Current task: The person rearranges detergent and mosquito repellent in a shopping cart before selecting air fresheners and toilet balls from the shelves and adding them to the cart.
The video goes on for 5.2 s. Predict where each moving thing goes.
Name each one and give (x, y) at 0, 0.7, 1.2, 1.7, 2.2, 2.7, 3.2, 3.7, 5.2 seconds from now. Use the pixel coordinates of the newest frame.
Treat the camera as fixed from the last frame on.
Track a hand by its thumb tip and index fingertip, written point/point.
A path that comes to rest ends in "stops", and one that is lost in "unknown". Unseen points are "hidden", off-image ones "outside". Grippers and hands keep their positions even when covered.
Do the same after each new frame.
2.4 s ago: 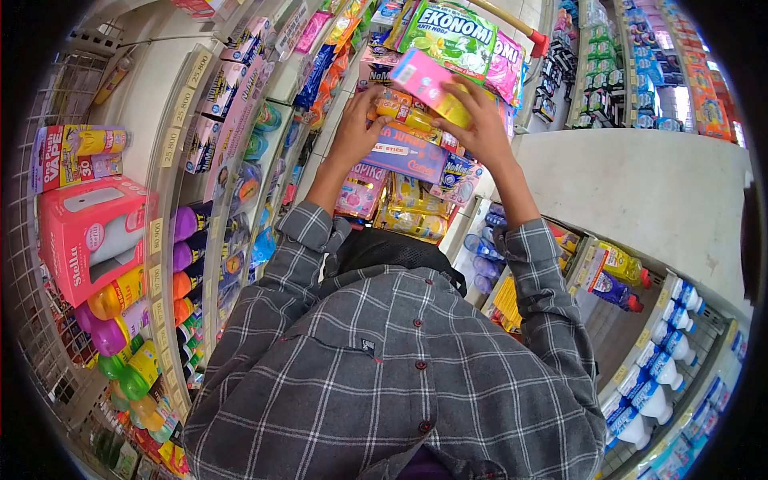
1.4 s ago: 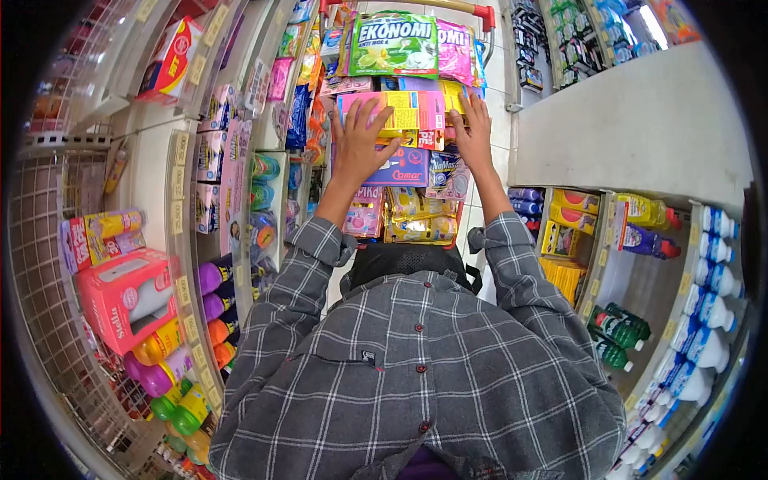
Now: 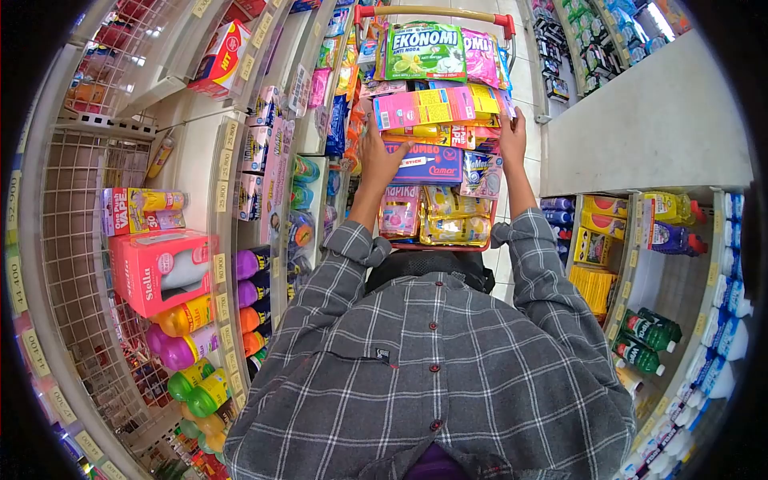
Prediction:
red shopping cart full of goods: (437, 142) (437, 142) (440, 144) (439, 140) (431, 143) (434, 160) (433, 173) (436, 200) (426, 251)
left hand: (410, 143)/(369, 111) (356, 142)/(348, 134) (377, 215)/(378, 214) (378, 226)/(378, 217) (380, 234)/(379, 230) (382, 247)/(381, 243) (379, 260)/(381, 258) (384, 282)/(377, 276) (370, 318)/(369, 312)
right hand: (503, 112)/(513, 108) (516, 159)/(529, 152) (494, 224)/(493, 220) (489, 230)/(490, 224) (490, 228)/(491, 221) (488, 248)/(490, 243) (488, 261)/(488, 257) (486, 282)/(486, 279) (472, 332)/(473, 327)

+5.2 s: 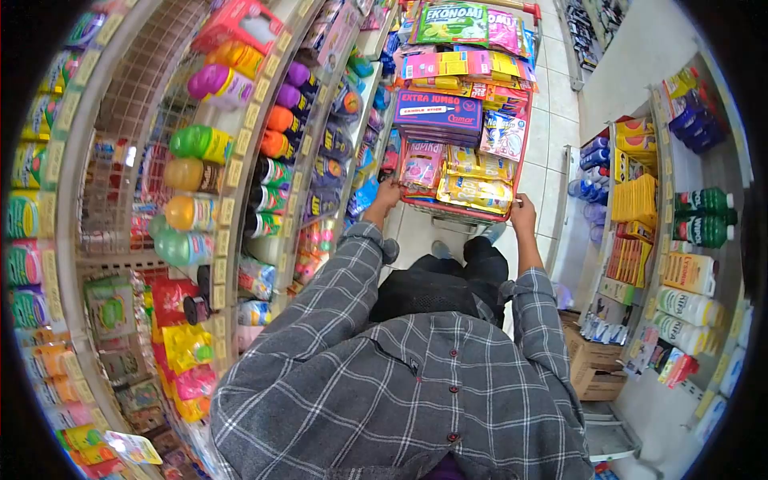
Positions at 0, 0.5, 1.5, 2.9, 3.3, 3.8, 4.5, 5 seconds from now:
red shopping cart full of goods: (462, 118) (459, 138) (466, 142) (462, 180) (452, 196) (449, 217) (457, 220) (461, 204)
left hand: (402, 187)/(402, 183) (392, 204)/(391, 202) (396, 227)/(391, 230) (390, 251)/(383, 250) (386, 273)/(380, 272) (383, 294)/(378, 293) (412, 301)/(408, 279) (395, 294)/(395, 282)
right hand: (513, 199)/(513, 197) (501, 226)/(503, 222) (529, 292)/(530, 291) (492, 266)/(500, 255) (489, 287)/(496, 275) (483, 309)/(489, 297) (489, 312)/(490, 309) (493, 311)/(493, 306)

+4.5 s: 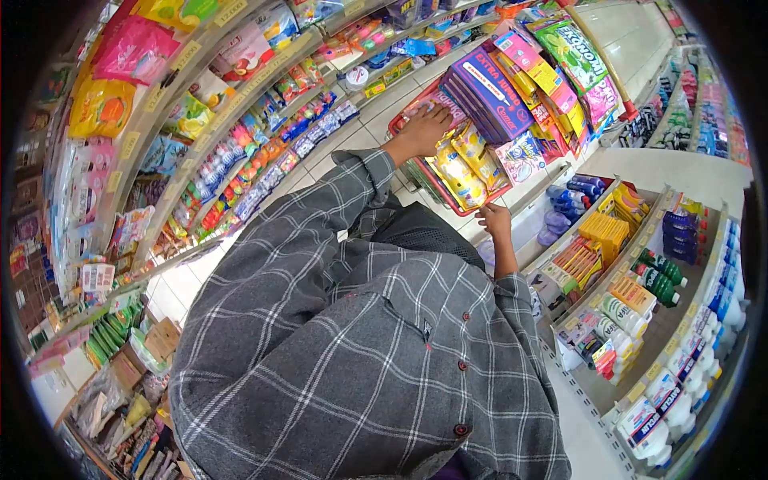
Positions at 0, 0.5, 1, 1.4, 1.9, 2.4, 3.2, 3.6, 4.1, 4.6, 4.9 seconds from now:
red shopping cart full of goods: (510, 114) (514, 110) (507, 115) (509, 120) (504, 126) (485, 141) (515, 132) stops
orange and pink toilet ball pack: hidden hidden hidden hidden hidden (386, 36) (415, 128) (466, 149) (476, 117) (481, 119) (482, 119)
left hand: (436, 139)/(450, 117) (436, 117)/(445, 107) (329, 96)/(331, 100) (351, 92)/(348, 92) (384, 79)/(380, 72) (384, 52)/(372, 39) (401, 113)/(407, 137) (452, 119)/(449, 128) (460, 109)/(452, 88) (468, 115)/(455, 112) (471, 113)/(468, 102)
right hand: (481, 205)/(479, 205) (484, 207)/(481, 205) (484, 209)/(484, 207) (485, 208)/(482, 210) (486, 214)/(481, 218) (489, 220)/(484, 223) (506, 195)/(509, 194) (486, 169)/(485, 157) (488, 147)/(499, 144) (480, 153)/(495, 140) (487, 146)/(503, 136)

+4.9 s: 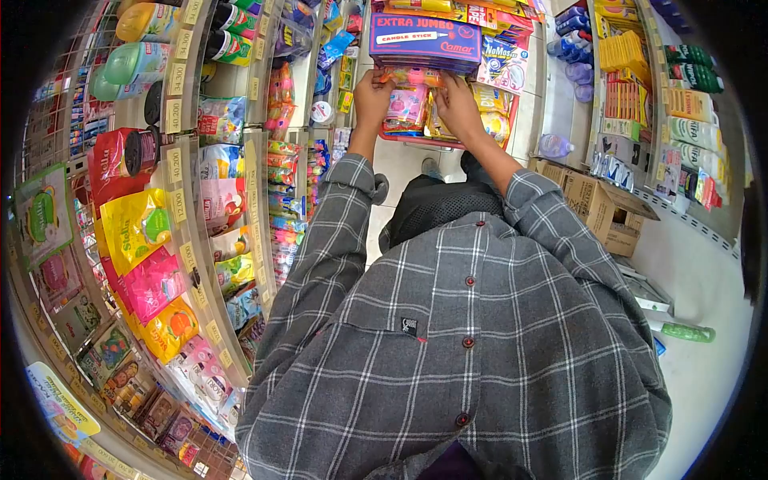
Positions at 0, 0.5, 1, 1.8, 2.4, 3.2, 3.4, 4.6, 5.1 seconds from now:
orange and pink toilet ball pack: (282, 84) (282, 84) (282, 84) (300, 75) (424, 90) stops
orange and pink toilet ball pack: (280, 116) (280, 116) (280, 116) (280, 116) (280, 116) (280, 116) (280, 116) (280, 117) (292, 103)
left hand: (397, 81)/(387, 73) (410, 77)/(401, 68) (312, 98)/(305, 93) (303, 85)/(286, 83) (409, 99)/(410, 82) (393, 97)/(400, 83) (388, 99)/(396, 84) (291, 131)/(280, 129) (301, 112)/(289, 113)
right hand: (436, 93)/(440, 70) (441, 104)/(458, 73) (449, 111)/(451, 83) (535, 180)/(534, 171) (447, 107)/(444, 87) (454, 110)/(445, 90) (453, 114)/(442, 94) (523, 258)/(523, 274) (518, 244)/(523, 259)

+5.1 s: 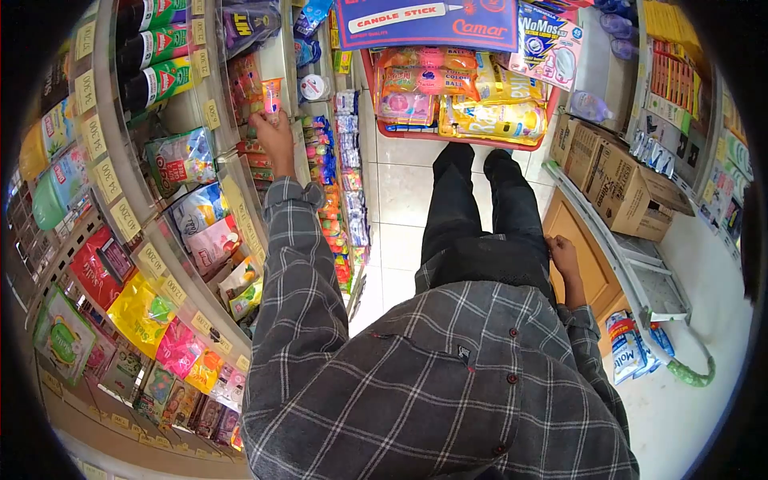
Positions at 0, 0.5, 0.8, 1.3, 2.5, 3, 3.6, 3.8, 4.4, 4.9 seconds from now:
orange and pink toilet ball pack: (271, 98) (393, 174) (424, 229) (483, 258) (426, 69) stops
orange and pink toilet ball pack: (246, 82) (246, 82) (246, 82) (246, 82) (246, 82) (246, 82) (246, 82) (254, 84) (249, 82) (287, 130)
left hand: (283, 109)/(270, 112) (401, 186)/(382, 174) (430, 235)/(406, 224) (473, 260)/(462, 233) (395, 65)/(378, 59) (384, 82)/(382, 61) (265, 97)/(265, 105) (270, 87)/(266, 89) (274, 75)/(267, 80) (319, 142)/(315, 123)
right hand: (546, 236)/(551, 250) (514, 379)/(522, 362) outside (560, 365)/(584, 316) (464, 74)/(482, 62) (473, 90)/(482, 69) (536, 258)/(532, 268) (527, 280)/(525, 281) (531, 266)/(531, 263) (535, 174)/(535, 167)

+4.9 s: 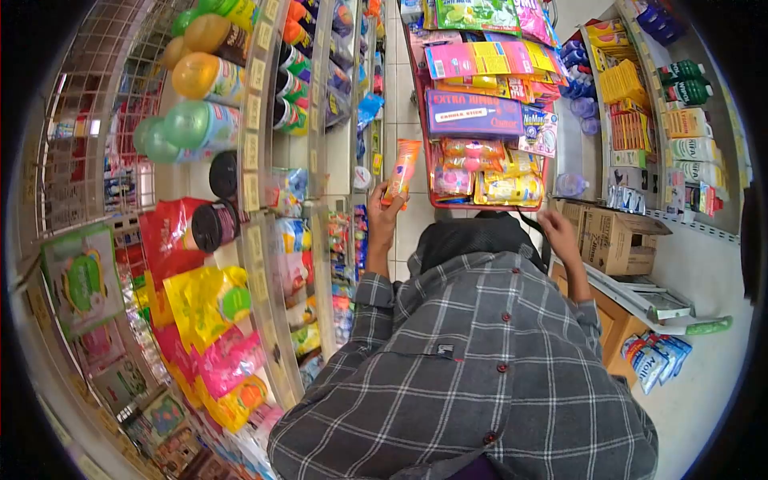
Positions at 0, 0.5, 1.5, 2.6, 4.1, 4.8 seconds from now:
orange and pink toilet ball pack: (402, 172) (461, 195) (516, 199) (520, 158) (533, 161) (533, 161)
colorful toilet ball pack: hidden hidden (329, 181) (329, 181) (329, 185) (359, 175)
left hand: (403, 195)/(397, 184) (438, 210)/(419, 174) (491, 209)/(487, 181) (540, 189)/(523, 157) (345, 195)/(334, 190) (353, 186)/(344, 171)
right hand: (540, 219)/(540, 217) (500, 199)/(498, 183) (538, 199)/(536, 197) (534, 167)/(535, 162) (580, 260)/(582, 268) (566, 300)/(563, 301)

